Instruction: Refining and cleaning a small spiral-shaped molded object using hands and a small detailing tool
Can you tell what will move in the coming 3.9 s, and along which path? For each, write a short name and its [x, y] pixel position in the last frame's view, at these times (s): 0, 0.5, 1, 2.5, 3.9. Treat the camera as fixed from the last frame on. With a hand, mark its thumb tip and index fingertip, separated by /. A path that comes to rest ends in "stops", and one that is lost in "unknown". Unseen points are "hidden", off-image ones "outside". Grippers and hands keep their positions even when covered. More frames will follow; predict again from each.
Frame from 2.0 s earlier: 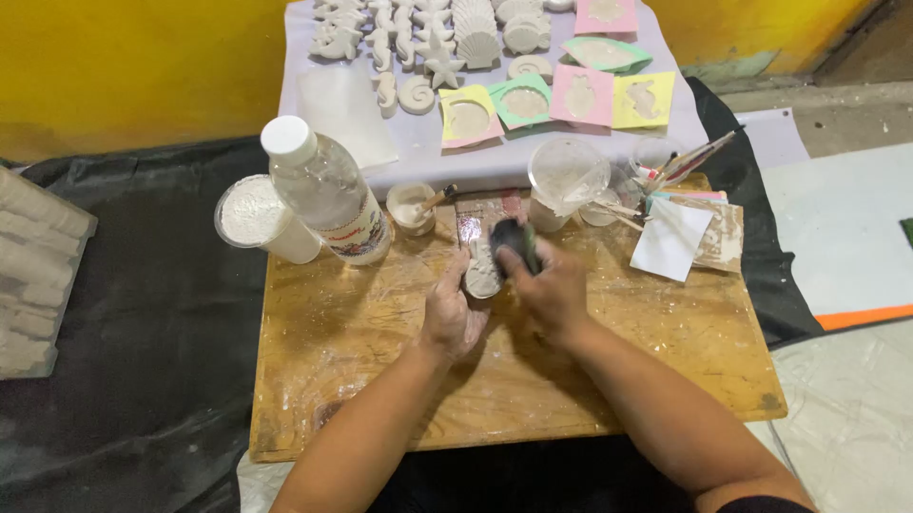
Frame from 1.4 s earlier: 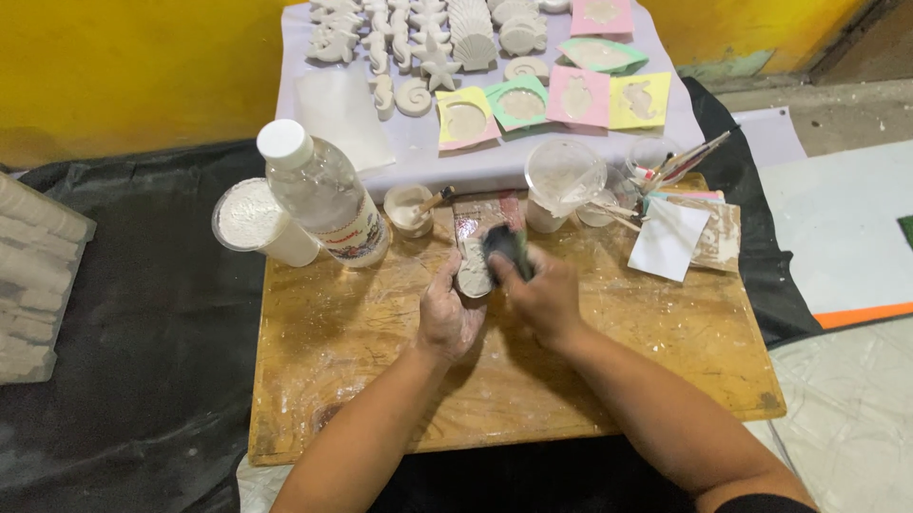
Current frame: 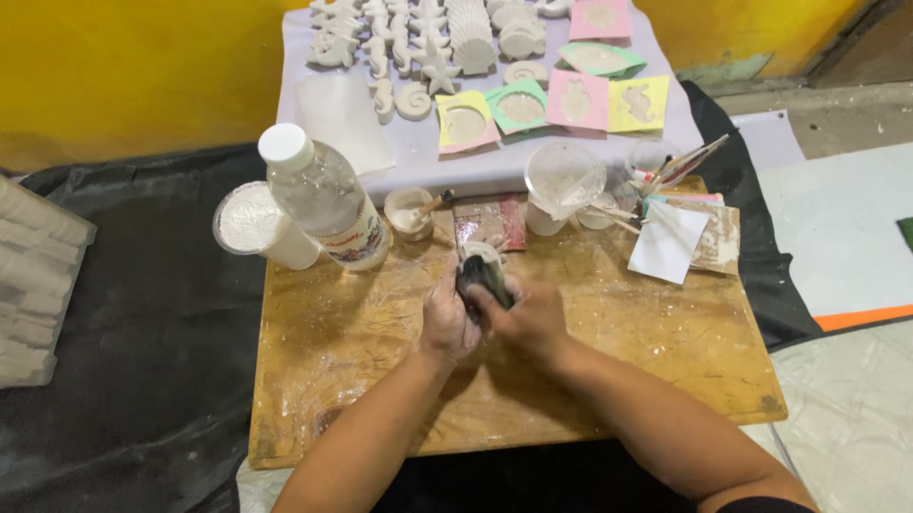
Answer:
black sandpaper piece with green backing: [484, 282] [500, 269] [512, 248] [504, 258] [502, 259]
left hand: [459, 259]/[488, 239] [461, 260]/[491, 245] [463, 256]/[488, 231] [479, 266]/[501, 249] [475, 267]/[497, 246]
right hand: [464, 292]/[488, 312] [482, 270]/[510, 287] [497, 248]/[517, 268] [483, 258]/[499, 280] [481, 266]/[500, 281]

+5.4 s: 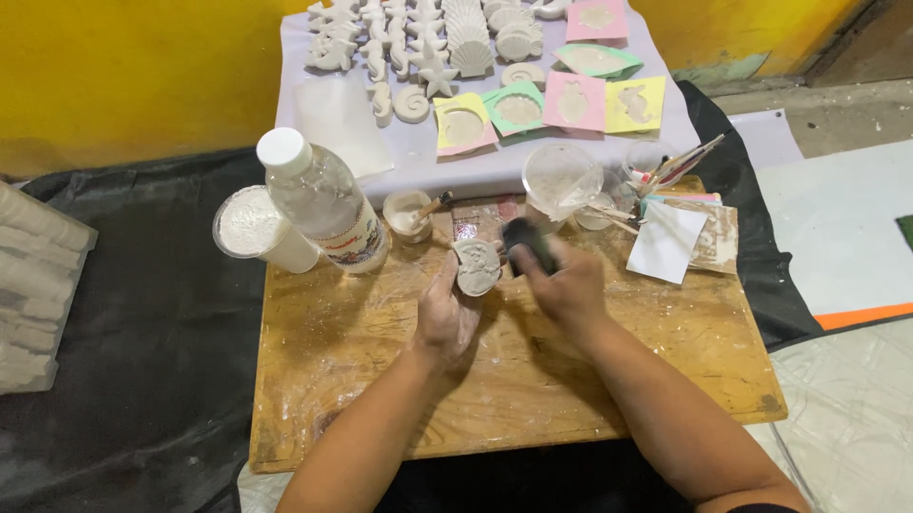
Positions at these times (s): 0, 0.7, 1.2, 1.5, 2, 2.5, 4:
black sandpaper piece with green backing: [528, 247] [498, 258] [499, 268] [497, 273] [485, 287] [499, 263] [483, 295]
left hand: [455, 266]/[487, 248] [429, 251]/[481, 235] [425, 254]/[475, 238] [423, 252]/[471, 236] [432, 259]/[465, 243] [433, 259]/[464, 242] [453, 262]/[481, 248]
right hand: [512, 252]/[531, 270] [487, 266]/[501, 265] [485, 281]/[506, 278] [473, 289]/[492, 286] [474, 302]/[492, 297] [489, 270]/[506, 273] [477, 299]/[494, 299]

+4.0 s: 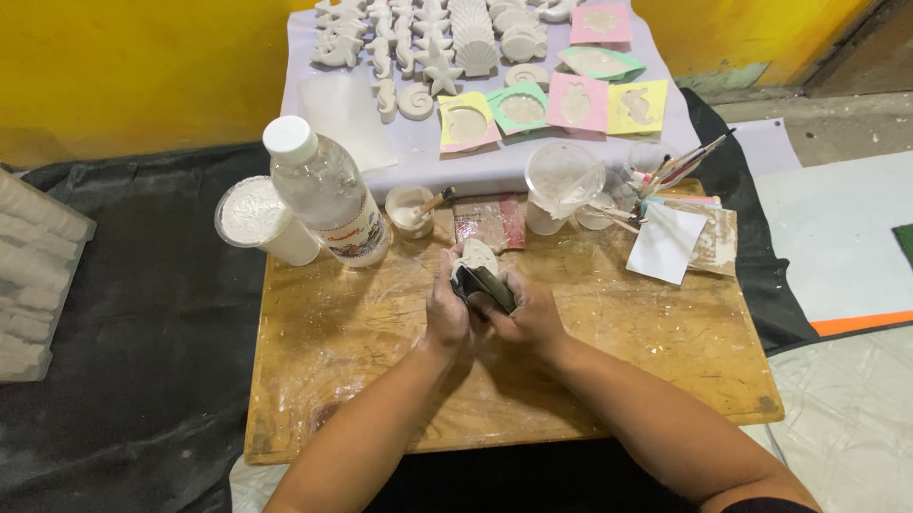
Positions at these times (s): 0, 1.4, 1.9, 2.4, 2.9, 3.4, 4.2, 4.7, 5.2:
white spiral shell plaster cast: [476, 261] [476, 281] [483, 280] [473, 267] [469, 270] [464, 260] [458, 257] [462, 253] [465, 253]
black sandpaper piece with green backing: [484, 289] [495, 268] [507, 250] [489, 280] [526, 244] [533, 252] [525, 265] [524, 278] [517, 265]
left hand: [455, 255]/[483, 241] [473, 262]/[495, 255] [480, 263]/[503, 262] [454, 254]/[480, 243] [451, 255]/[483, 235] [439, 254]/[472, 222] [430, 252]/[460, 222] [435, 248]/[457, 230] [440, 244]/[462, 229]
right hand: [477, 294]/[494, 294] [477, 276]/[497, 280] [489, 259]/[512, 266] [480, 300]/[496, 291] [514, 248]/[532, 259] [529, 258]/[531, 236] [510, 264]/[519, 256] [509, 282]/[526, 268] [510, 261]/[519, 252]

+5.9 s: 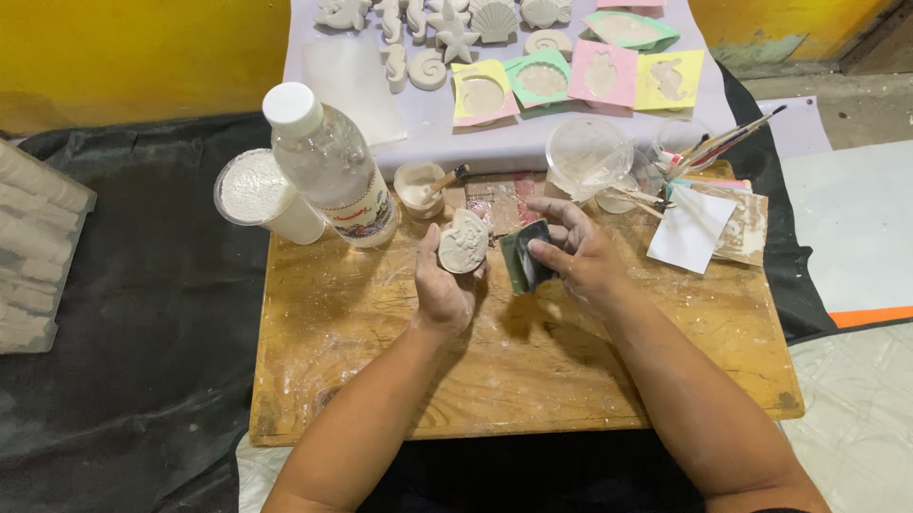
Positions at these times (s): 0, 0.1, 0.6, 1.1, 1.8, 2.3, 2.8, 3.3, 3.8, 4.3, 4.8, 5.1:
white spiral shell plaster cast: [462, 242] [460, 241] [466, 243] [454, 239] [469, 235] [497, 259] [531, 269] [512, 289] [515, 293] [513, 298] stops
black sandpaper piece with green backing: [528, 256] [528, 258] [517, 252] [509, 264] [508, 292] [509, 300] [508, 291] [506, 280] [500, 287] stops
left hand: [431, 223]/[462, 220] [432, 227]/[460, 219] [443, 228]/[468, 215] [431, 228]/[461, 219] [438, 226]/[467, 215] [449, 225]/[497, 222] [502, 294]/[506, 275] [493, 306]/[501, 264] [481, 327]/[494, 243] [486, 344]/[492, 239] stops
right hand: [528, 246]/[532, 203] [525, 243]/[526, 217] [511, 268]/[538, 269] [522, 261]/[529, 247] [523, 288]/[525, 275] [523, 255]/[510, 245] [529, 286]/[541, 275] [508, 315]/[519, 295] [508, 324]/[516, 267] [507, 330]/[508, 266] [498, 335]/[504, 282] [505, 328]/[513, 277]

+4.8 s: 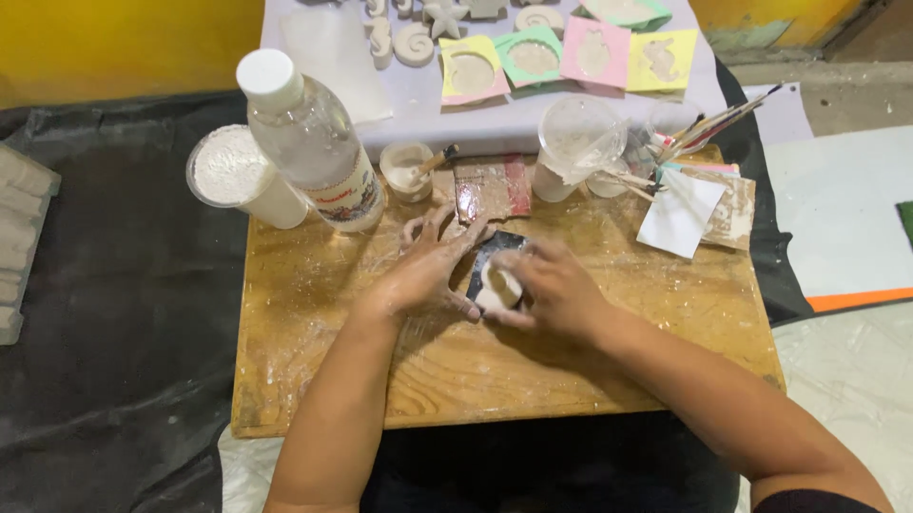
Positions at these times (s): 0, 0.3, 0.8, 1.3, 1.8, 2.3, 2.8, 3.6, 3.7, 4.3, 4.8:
white spiral shell plaster cast: [499, 286] [500, 287] [499, 288] [497, 285] [499, 274] [508, 261] [512, 254] [515, 249] [502, 278] [500, 291] [500, 278]
black sandpaper piece with green backing: [489, 268] [490, 270] [492, 269] [489, 268] [489, 273] [494, 286] [494, 289] [495, 285] [489, 274] stops
left hand: [476, 337]/[483, 221] [475, 336]/[480, 223] [475, 337]/[479, 219] [475, 335]/[473, 218] [468, 319]/[467, 231] [481, 339]/[475, 220] [472, 340]/[473, 220] [474, 337]/[472, 219] [474, 333]/[473, 219] [473, 337]/[469, 221] [470, 328]/[471, 222]
right hand: [487, 322]/[493, 268] [494, 314]/[502, 263] [487, 315]/[494, 266] [485, 313]/[502, 266] [486, 298]/[504, 257] [497, 285]/[519, 245] [500, 278]/[520, 236] [508, 271]/[521, 225] [499, 303]/[509, 265] [492, 318]/[499, 275] [493, 305]/[502, 263]

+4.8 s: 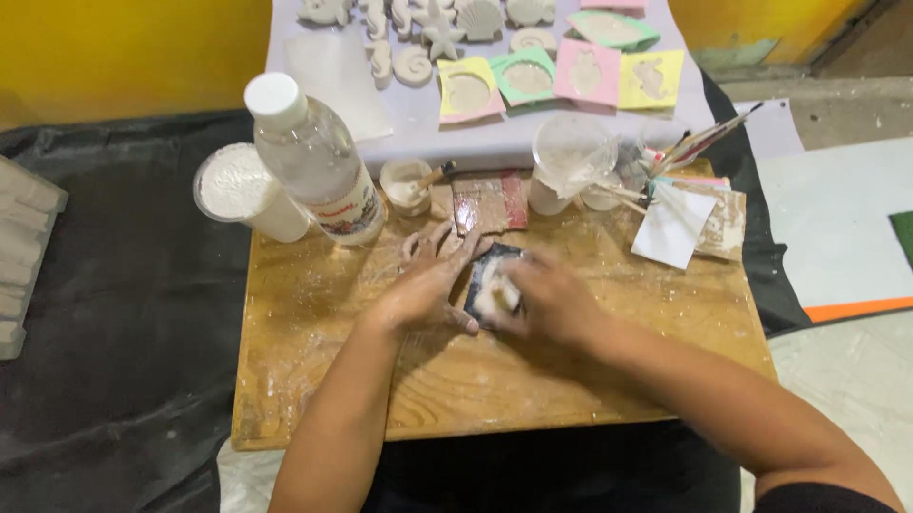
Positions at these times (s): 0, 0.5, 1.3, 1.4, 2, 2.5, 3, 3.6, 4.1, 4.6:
white spiral shell plaster cast: [498, 289] [510, 271] [517, 271] [501, 312] [506, 302] [516, 296] [526, 295] [513, 288] [514, 271] [504, 293]
black sandpaper piece with green backing: [488, 281] [491, 297] [492, 294] [493, 279] [491, 277] [499, 272] [501, 284] [495, 299] [502, 305] [501, 293]
left hand: [468, 338]/[469, 235] [469, 345]/[467, 234] [471, 348]/[470, 235] [468, 348]/[465, 239] [469, 334]/[469, 237] [475, 294]/[485, 240] [485, 303]/[496, 268] [481, 337]/[497, 260] [480, 348]/[483, 227] [484, 349]/[485, 229]
right hand: [490, 316]/[499, 274] [499, 293]/[516, 251] [512, 299]/[524, 256] [494, 342]/[499, 299] [504, 329]/[516, 288] [517, 325]/[518, 276] [531, 314]/[533, 256] [511, 316]/[519, 271] [508, 297]/[523, 259] [498, 319]/[508, 267]

